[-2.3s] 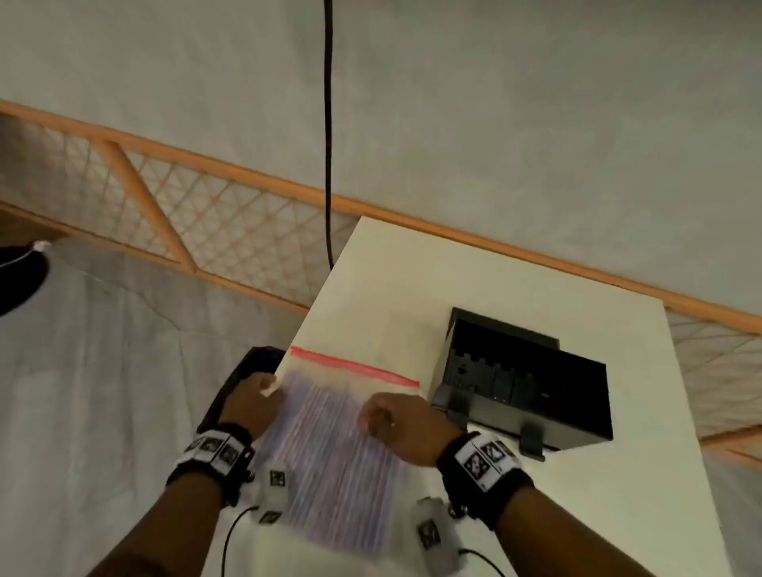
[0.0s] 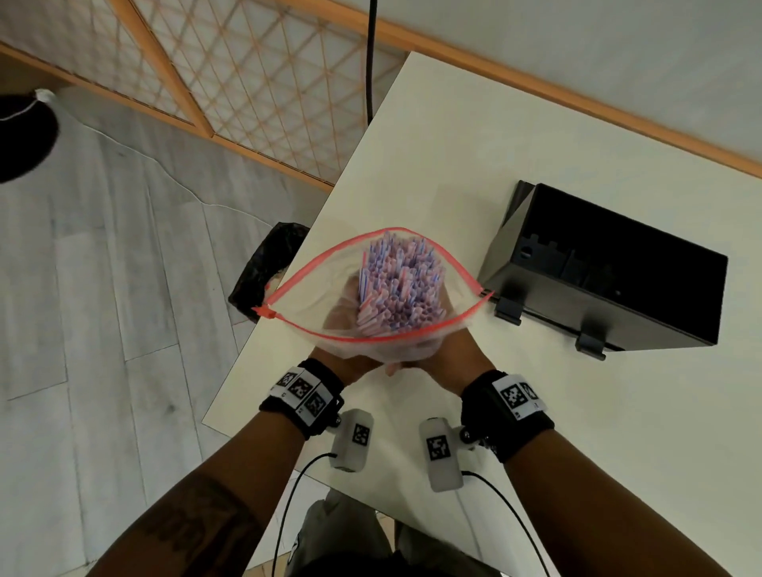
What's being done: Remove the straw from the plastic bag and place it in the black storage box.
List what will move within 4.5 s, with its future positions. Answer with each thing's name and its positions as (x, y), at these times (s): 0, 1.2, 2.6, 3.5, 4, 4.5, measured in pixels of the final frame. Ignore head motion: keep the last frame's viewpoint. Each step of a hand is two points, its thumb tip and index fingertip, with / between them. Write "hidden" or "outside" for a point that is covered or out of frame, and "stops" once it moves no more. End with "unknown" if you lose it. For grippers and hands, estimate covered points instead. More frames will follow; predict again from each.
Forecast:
clear plastic bag with red zipper: (375, 303) (449, 282) (678, 255) (662, 248) (683, 262) (714, 250)
bundle of pink and blue striped straws: (400, 289) (475, 224) (695, 228) (655, 259) (679, 274) (726, 276)
left hand: (422, 347)/(392, 347) (496, 324)/(465, 276) (708, 305)/(629, 241) (708, 214)/(613, 237) (708, 230)/(634, 208) outside/(632, 180)
right hand: (379, 362)/(391, 333) (427, 307)/(447, 269) (605, 251)/(573, 235) (608, 207)/(539, 203) (652, 231)/(585, 203) (689, 212)/(590, 179)

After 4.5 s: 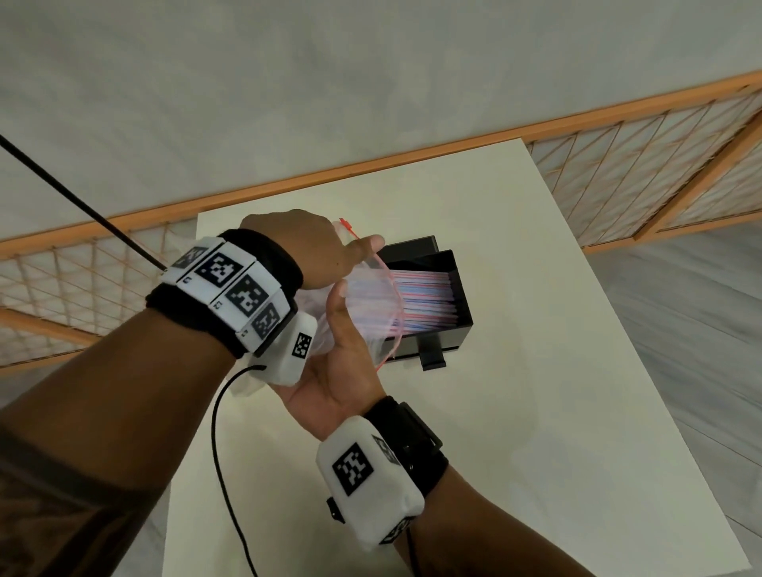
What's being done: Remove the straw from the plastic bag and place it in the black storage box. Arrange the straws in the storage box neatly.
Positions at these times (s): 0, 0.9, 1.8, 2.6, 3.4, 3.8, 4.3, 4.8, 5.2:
clear plastic bag with red zipper: (351, 309) (175, 397) (262, 401) (224, 384) stops
bundle of pink and blue striped straws: (399, 302) (350, 309) (340, 307) (346, 305) (344, 309) (346, 311) (339, 314) stops
left hand: (385, 236)/(325, 262) (142, 360)/(145, 359) (210, 385)/(189, 401) (301, 260)/(313, 263) (317, 279)/(320, 278) (305, 279)/(315, 275) (270, 295)/(280, 277) (300, 311)/(293, 285) (302, 305)/(299, 279)
right hand: (333, 287)/(267, 300) (139, 461)/(160, 443) (363, 359)/(385, 262) (362, 359)/(366, 255) (363, 364)/(353, 278) (371, 366)/(355, 292) (373, 363)/(347, 293) (364, 363)/(344, 294) (359, 362)/(341, 294)

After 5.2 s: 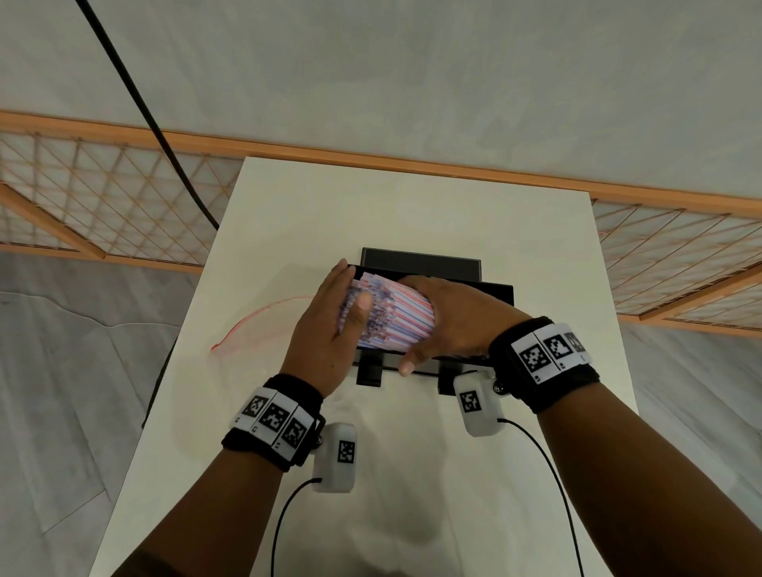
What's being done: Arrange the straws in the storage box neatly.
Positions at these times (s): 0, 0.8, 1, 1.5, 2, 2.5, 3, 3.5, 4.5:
left hand: (362, 297)/(355, 266) (383, 309)/(358, 268) (387, 316)/(356, 269) (397, 324)/(360, 265) (392, 317)/(365, 268) (393, 314)/(354, 268) (407, 319)/(364, 268) (402, 312)/(366, 262) (400, 310)/(372, 265)
right hand: (398, 373)/(391, 294) (399, 379)/(394, 295) (396, 380)/(398, 288) (394, 379)/(386, 300) (395, 373)/(380, 300) (390, 378)/(375, 302) (396, 378)/(394, 303) (386, 374)/(382, 298) (385, 370)/(365, 297)

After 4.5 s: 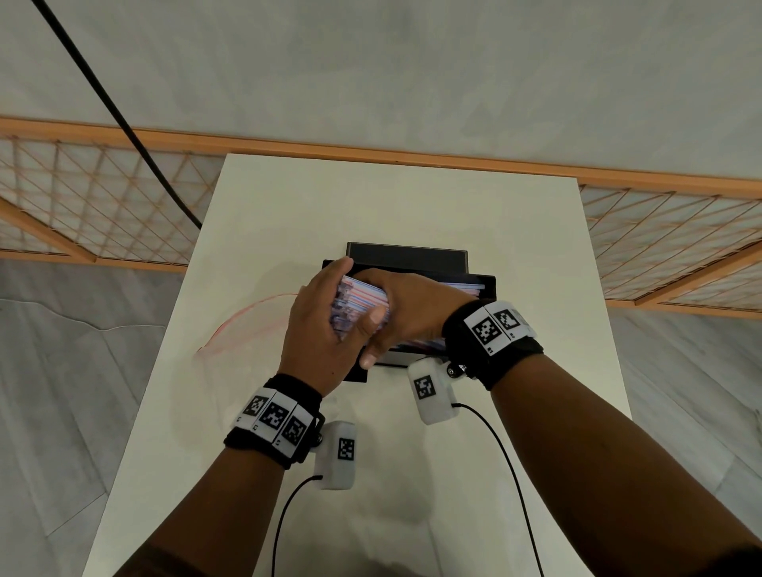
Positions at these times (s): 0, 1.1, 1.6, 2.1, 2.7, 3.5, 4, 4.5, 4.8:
bundle of pink and blue striped straws: (369, 306) (367, 308) (384, 310) (410, 306) (414, 303) (410, 304) (411, 305) (405, 310) (392, 315)
left hand: (377, 305)/(349, 260) (368, 299)/(358, 273) (375, 307)/(354, 270) (378, 307)/(357, 268) (374, 309)/(361, 272) (366, 312)/(345, 272) (355, 308)/(344, 269) (349, 308)/(347, 274) (341, 310)/(343, 277)
right hand: (365, 365)/(345, 293) (357, 367)/(346, 302) (384, 362)/(386, 283) (360, 373)/(361, 308) (357, 376)/(351, 311) (358, 380)/(342, 314) (357, 381)/(344, 329) (358, 377)/(342, 303) (384, 344)/(388, 289)

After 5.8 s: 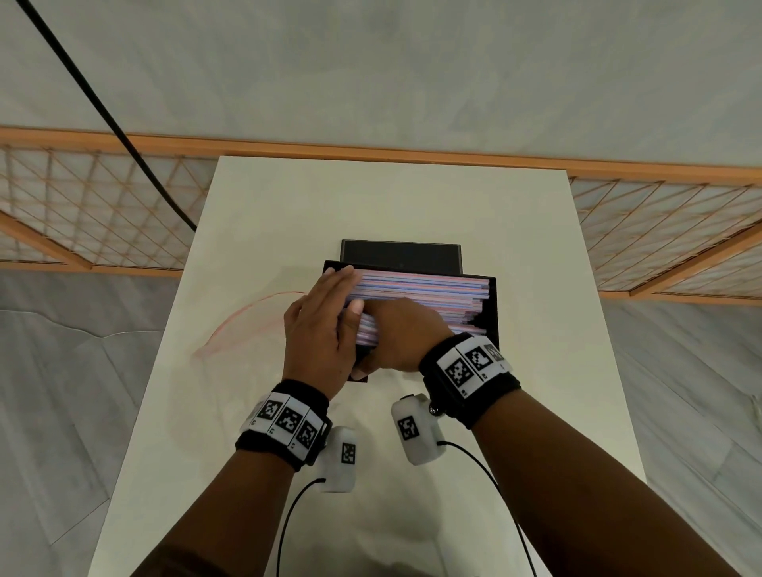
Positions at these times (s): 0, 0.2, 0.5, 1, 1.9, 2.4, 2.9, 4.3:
bundle of pink and blue striped straws: (417, 301) (416, 301) (417, 302) (416, 303) (414, 301) (402, 312) (405, 316) (402, 306)
left hand: (351, 301)/(358, 274) (346, 300)/(356, 275) (345, 301)/(357, 278) (335, 313)/(355, 278) (338, 321)/(352, 276) (335, 315)/(358, 272) (364, 340)/(363, 298) (362, 306)/(364, 289)
right hand: (350, 375)/(351, 326) (348, 378)/(352, 328) (350, 379)/(351, 327) (352, 381)/(352, 337) (348, 374)/(344, 309) (434, 328)/(440, 289) (436, 345)/(439, 296) (447, 315)/(434, 287)

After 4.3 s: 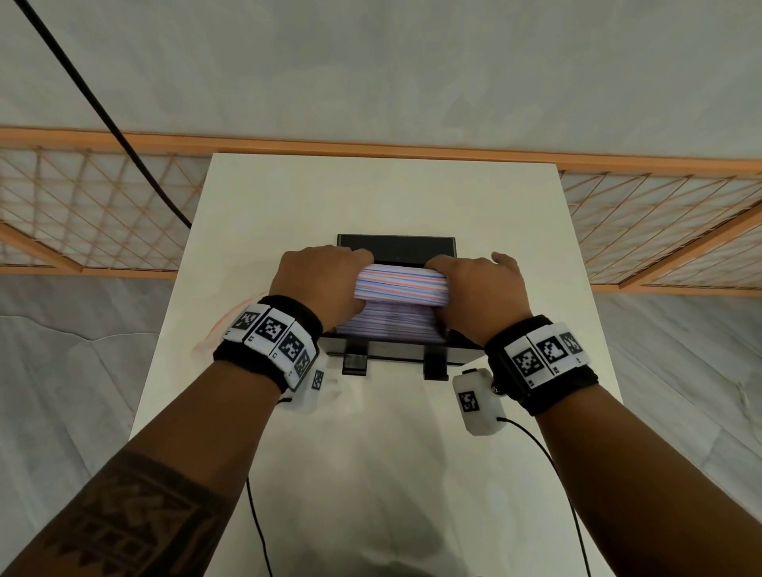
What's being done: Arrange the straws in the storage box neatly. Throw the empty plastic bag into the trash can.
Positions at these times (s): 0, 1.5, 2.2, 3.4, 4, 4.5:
bundle of pink and blue striped straws: (400, 295) (399, 311) (398, 299) stops
left hand: (361, 295)/(363, 279) (366, 334)/(358, 302) (372, 316)/(368, 266) (336, 313)/(330, 281) (306, 274)/(325, 257) (327, 411)/(265, 326)
right hand: (445, 303)/(431, 276) (430, 337)/(428, 304) (430, 312)/(428, 273) (458, 313)/(468, 282) (469, 285)/(482, 254) (455, 356)/(457, 318)

